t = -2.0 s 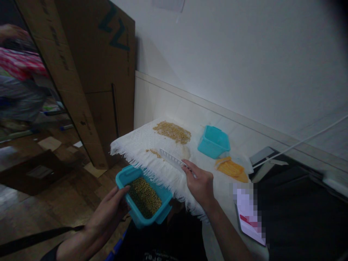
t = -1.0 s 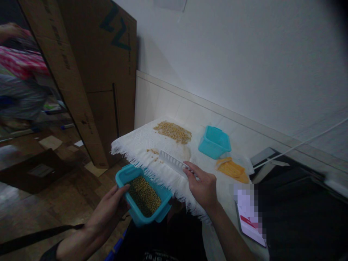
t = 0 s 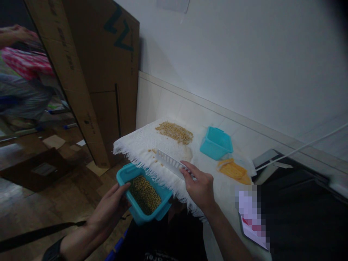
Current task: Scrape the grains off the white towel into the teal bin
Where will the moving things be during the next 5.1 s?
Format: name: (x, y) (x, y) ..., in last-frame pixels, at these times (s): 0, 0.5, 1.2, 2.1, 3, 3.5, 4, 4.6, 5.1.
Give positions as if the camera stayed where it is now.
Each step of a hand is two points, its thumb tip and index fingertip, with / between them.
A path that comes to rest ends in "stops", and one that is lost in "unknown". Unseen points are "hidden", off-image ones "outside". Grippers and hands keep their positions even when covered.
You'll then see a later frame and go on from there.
teal plastic bin holding grains: (145, 194) (145, 194) (144, 194) (143, 193) (143, 192) (140, 189) (138, 188) stops
white slotted scraper card: (172, 162) (172, 162) (165, 170) (172, 159) (171, 160) (163, 160) (168, 153) (167, 155) (166, 155)
left hand: (133, 183)/(135, 178) (133, 182)/(135, 178) (132, 182)/(134, 179) (134, 181)/(133, 180) (133, 180)/(133, 178) (132, 178)/(130, 176) (131, 177)/(126, 178) stops
right hand: (184, 168)/(178, 163) (183, 168)/(178, 163) (181, 173)/(175, 169) (182, 164)/(177, 160) (181, 166)/(176, 162) (174, 166)/(168, 161) (179, 159)/(174, 154) stops

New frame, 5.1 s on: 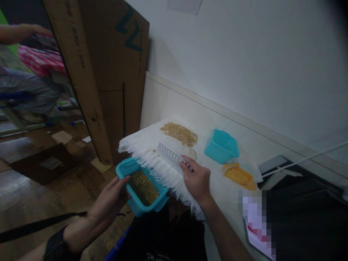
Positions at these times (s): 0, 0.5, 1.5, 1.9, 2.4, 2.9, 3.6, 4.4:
teal plastic bin holding grains: (142, 187) (142, 187) (139, 183) stops
white slotted scraper card: (172, 157) (171, 158) (163, 158) (170, 152) (168, 151) (170, 156) (166, 158) (163, 151)
left hand: (135, 177)/(133, 176) (136, 177)/(133, 174) (131, 172)/(128, 172) (130, 172)/(128, 173) (131, 172)/(130, 171) (130, 172)/(130, 169) stops
right hand: (183, 162)/(178, 157) (182, 163)/(177, 158) (176, 163)/(171, 158) (180, 157)/(176, 153) (179, 156)/(175, 152) (180, 161)/(176, 157) (177, 163)/(173, 158) (172, 155)/(168, 150)

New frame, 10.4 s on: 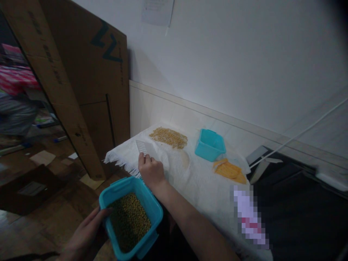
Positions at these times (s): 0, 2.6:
white slotted scraper card: (146, 150) (239, 141)
right hand: (144, 162)/(141, 154) (252, 138)/(252, 138)

